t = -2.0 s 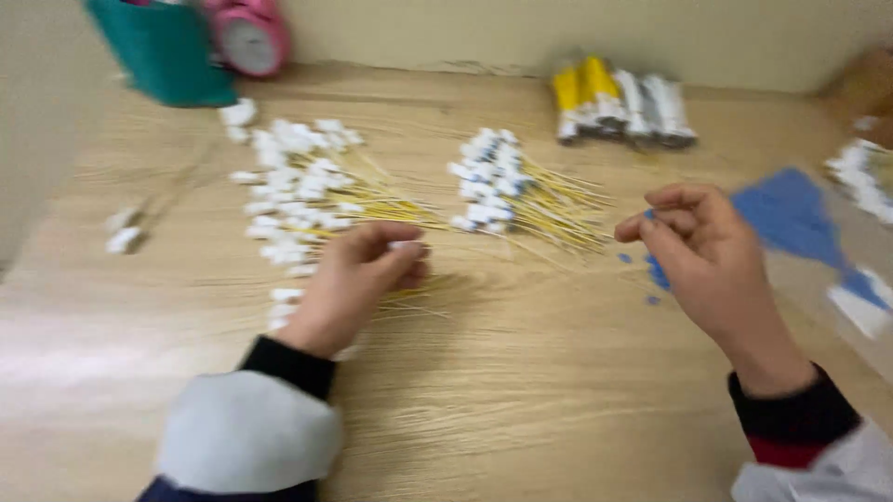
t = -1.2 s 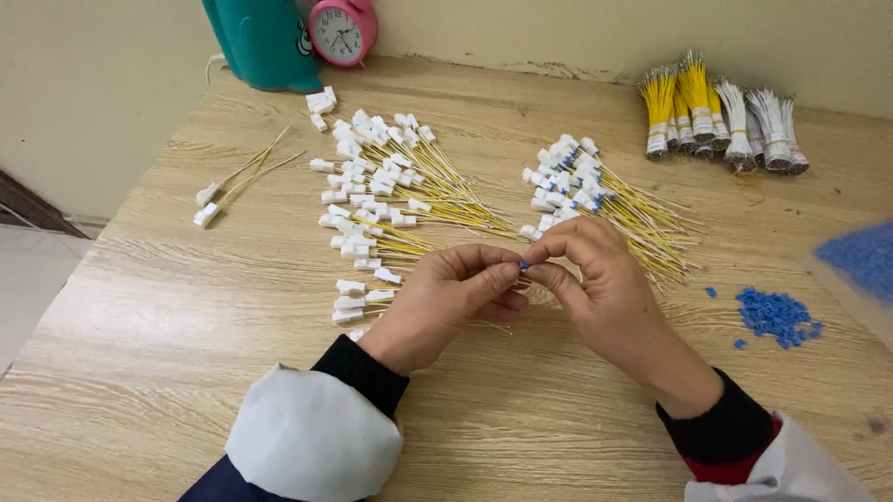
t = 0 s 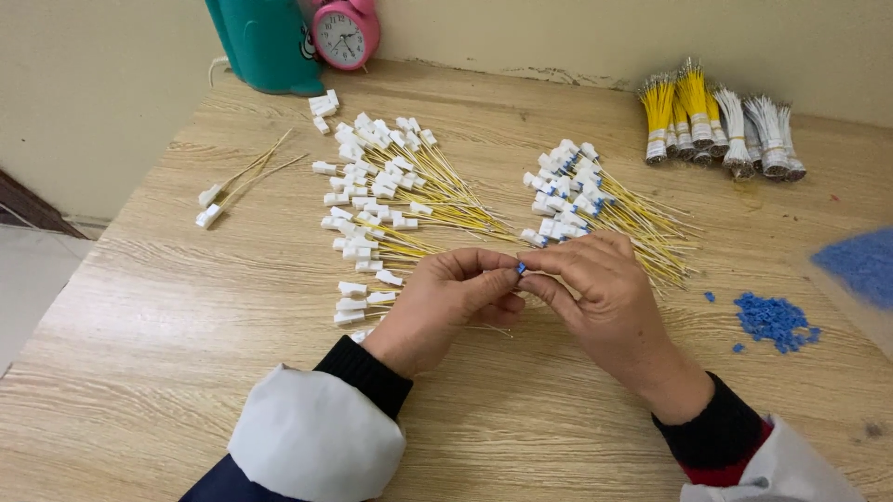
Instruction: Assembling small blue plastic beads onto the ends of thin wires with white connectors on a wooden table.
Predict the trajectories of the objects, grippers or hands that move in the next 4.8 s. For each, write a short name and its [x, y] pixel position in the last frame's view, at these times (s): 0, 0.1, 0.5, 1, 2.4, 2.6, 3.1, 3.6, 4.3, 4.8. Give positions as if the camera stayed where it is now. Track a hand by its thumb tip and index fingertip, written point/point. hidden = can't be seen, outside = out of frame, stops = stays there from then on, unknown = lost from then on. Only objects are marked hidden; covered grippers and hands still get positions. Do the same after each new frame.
yellow and white wire pair with white connector: [516, 287] [517, 291] [516, 282] [511, 269] [517, 272] [512, 268] [536, 254] [558, 241] stops
yellow and white wire pair with white connector: hidden hidden hidden hidden hidden hidden hidden [433, 282] [480, 233] [522, 259]
left hand: [518, 274]/[519, 270] [517, 277]/[520, 274] [511, 269]/[522, 258] [496, 259]/[507, 236] [513, 258]/[524, 266] [507, 254]/[516, 262] [389, 186]/[391, 164] [404, 188]/[411, 171] [461, 232]/[466, 228] [478, 250]/[488, 245]
right hand: [525, 274]/[519, 256] [522, 280]/[517, 259] [523, 274]/[519, 257] [520, 275]/[514, 255] [524, 281]/[517, 266] [520, 274]/[511, 261] [504, 237]/[501, 228] [433, 279]/[437, 268] [739, 276]/[733, 266] [702, 295]/[697, 286]

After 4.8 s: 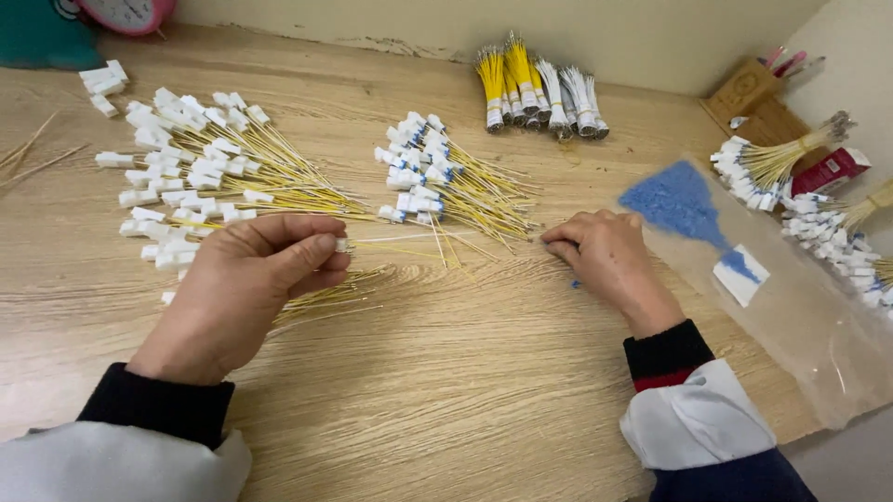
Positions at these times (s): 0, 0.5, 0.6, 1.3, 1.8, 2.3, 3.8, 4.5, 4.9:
yellow and white wire pair with white connector: [377, 241] [441, 302] [435, 300] [363, 258] [360, 258] [366, 254] [360, 238] [366, 245] [365, 227]
small blue plastic bead: [543, 243] [403, 266] [386, 266] [351, 237] [350, 235] [359, 233] [368, 239] [372, 250] [373, 226]
left hand: [328, 239]/[339, 232] [389, 275]/[402, 272] [383, 267]/[396, 270] [349, 231]/[365, 240] [355, 228]/[365, 239] [356, 234]/[370, 235] [336, 219]/[348, 232] [349, 225]/[354, 243] [335, 213]/[350, 216]
right hand: [547, 248]/[543, 241] [406, 268]/[396, 264] [386, 266]/[379, 263] [356, 238]/[358, 230] [359, 241]/[348, 227] [363, 242]/[357, 229] [368, 245]/[360, 230] [373, 251]/[364, 244] [376, 232]/[370, 226]

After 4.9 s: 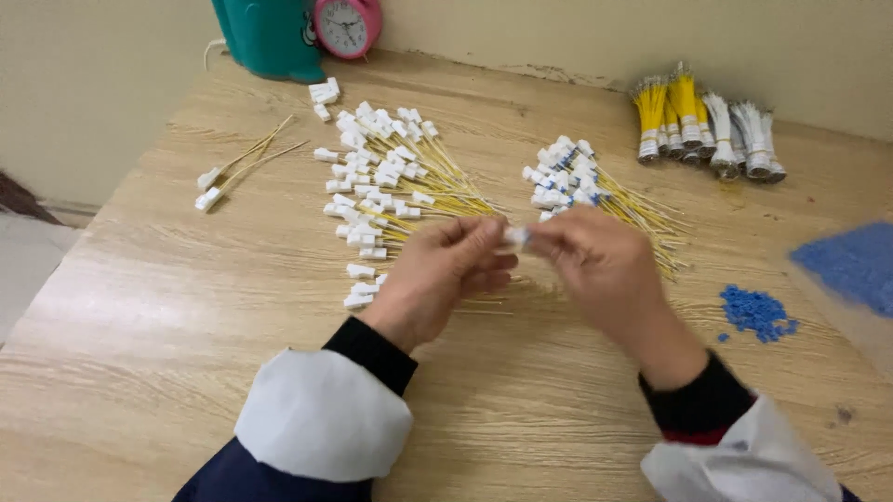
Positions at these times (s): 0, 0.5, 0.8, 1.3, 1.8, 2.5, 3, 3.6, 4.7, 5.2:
yellow and white wire pair with white connector: [516, 237] [535, 238] [547, 238] [547, 238] [547, 238] hidden hidden hidden hidden hidden
yellow and white wire pair with white connector: hidden [405, 309] [405, 309] [390, 311] [399, 299] [523, 237] [554, 266] [554, 271] [513, 260] [513, 267]
small blue plastic bead: [723, 336] [723, 336] [723, 336] [723, 336] [723, 336] [723, 336] [723, 336] [723, 331] [518, 240] [517, 242]
left hand: [500, 220]/[503, 225] [383, 160]/[389, 154] [397, 168]/[407, 160] [415, 174]/[426, 169] [424, 180]/[435, 176] [511, 240]/[512, 222] [480, 227]/[480, 209] [480, 225]/[488, 216] [512, 245]/[513, 245] [510, 245]/[512, 247]
right hand: [528, 243]/[524, 237] [469, 288]/[471, 280] [426, 310]/[427, 297] [413, 311]/[414, 295] [410, 311]/[415, 295] [529, 252]/[516, 260] [753, 335]/[742, 327] [726, 335]/[723, 334] [521, 247]/[518, 236] [522, 246]/[513, 240]

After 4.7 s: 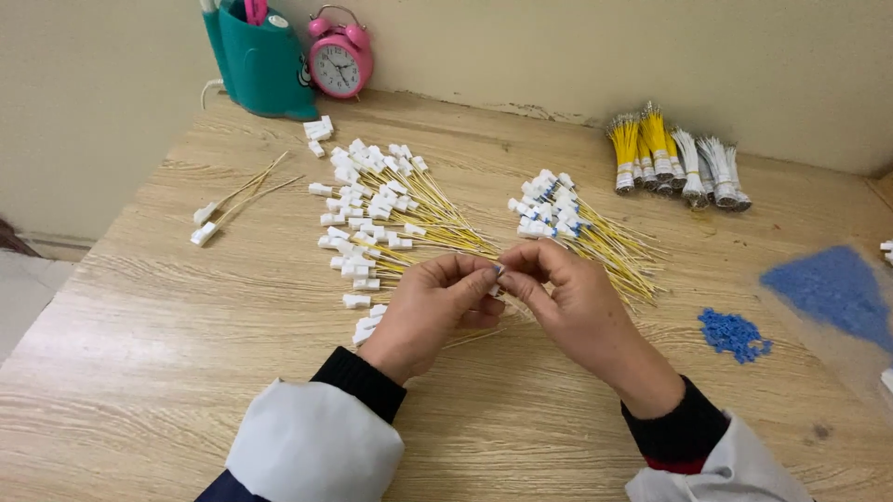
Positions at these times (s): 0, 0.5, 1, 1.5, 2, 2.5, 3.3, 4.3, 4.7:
yellow and white wire pair with white connector: [495, 289] [495, 295] [522, 277] [516, 274] [497, 273] [501, 282] [505, 283] [544, 267] [544, 267]
yellow and white wire pair with white connector: hidden hidden hidden hidden hidden hidden hidden [421, 367] [507, 289]
small blue plastic bead: [500, 269] [498, 272] [504, 270] [501, 270] [501, 274] [506, 283] [512, 285] hidden hidden
left hand: [494, 274]/[496, 274] [493, 274]/[495, 276] [476, 258]/[485, 249] [481, 256]/[488, 252] [484, 260]/[488, 256] [493, 271]/[494, 266] [493, 265]/[499, 260] [403, 207]/[410, 194] [487, 275]/[490, 280]
right hand: [503, 276]/[500, 265] [504, 275]/[495, 270] [508, 274]/[506, 265] [507, 273]/[501, 264] [505, 277]/[496, 266] [507, 285]/[502, 279] [509, 288]/[506, 273] [422, 372]/[437, 359] [518, 300]/[536, 304]

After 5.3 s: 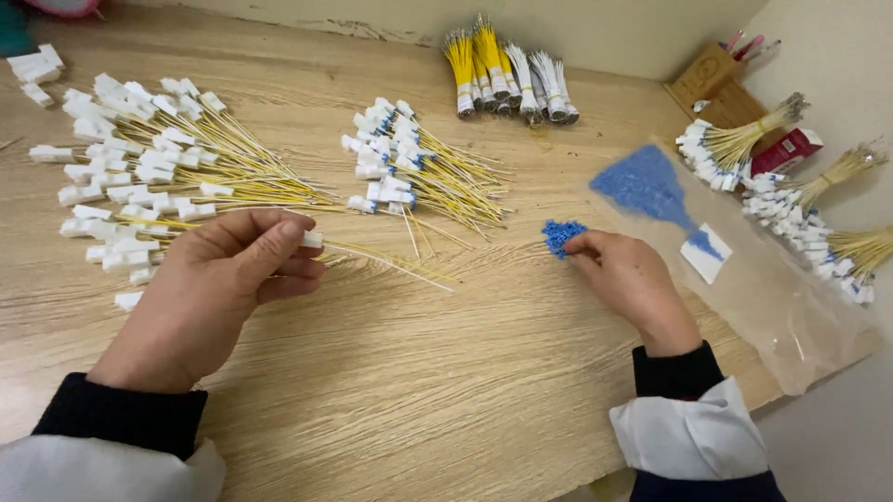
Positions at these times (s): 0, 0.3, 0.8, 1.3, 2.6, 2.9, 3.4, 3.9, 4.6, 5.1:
yellow and white wire pair with white connector: [366, 255] [368, 256] [366, 259] [359, 257] [331, 256] [331, 247] [354, 231] [328, 229] [331, 235] [333, 239]
small blue plastic bead: hidden [551, 260] [494, 257] [406, 252] [318, 229] [327, 227] [331, 227] [328, 227] [334, 234] [335, 240]
left hand: [296, 224]/[310, 230] [299, 228]/[316, 230] [301, 234]/[315, 234] [329, 243]/[331, 250] [322, 228]/[326, 236] [315, 224]/[329, 229] [295, 212]/[314, 207] [301, 219]/[314, 210] [309, 225]/[321, 220] [318, 228]/[326, 224]
right hand: [577, 257]/[564, 253] [565, 253]/[550, 252] [545, 263]/[549, 265] [414, 258]/[411, 258] [325, 230]/[315, 231] [333, 235]/[327, 226] [329, 233]/[328, 225] [329, 230]/[321, 221] [331, 239]/[323, 229] [333, 248]/[326, 238]

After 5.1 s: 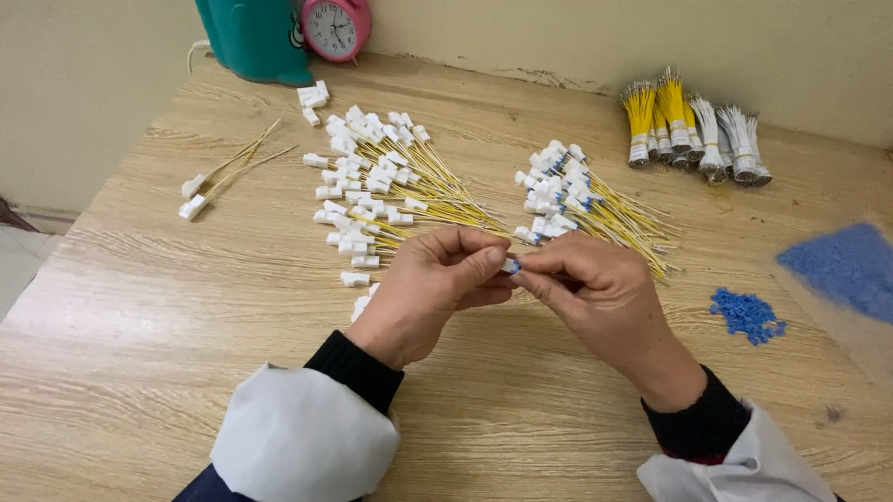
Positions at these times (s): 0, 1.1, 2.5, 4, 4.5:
yellow and white wire pair with white connector: [509, 264] [548, 248] hidden hidden hidden
yellow and white wire pair with white connector: hidden [428, 298] [547, 277] [604, 351] [605, 355]
small blue plastic bead: hidden hidden [710, 310] [543, 285] [541, 284]
left hand: [501, 252]/[504, 249] [391, 176]/[401, 164] [480, 255]/[486, 254] [544, 283]/[547, 289] [535, 280]/[543, 285]
right hand: [517, 272]/[514, 262] [432, 302]/[439, 295] [714, 318]/[709, 306] [543, 294]/[539, 279] [538, 294]/[529, 271]

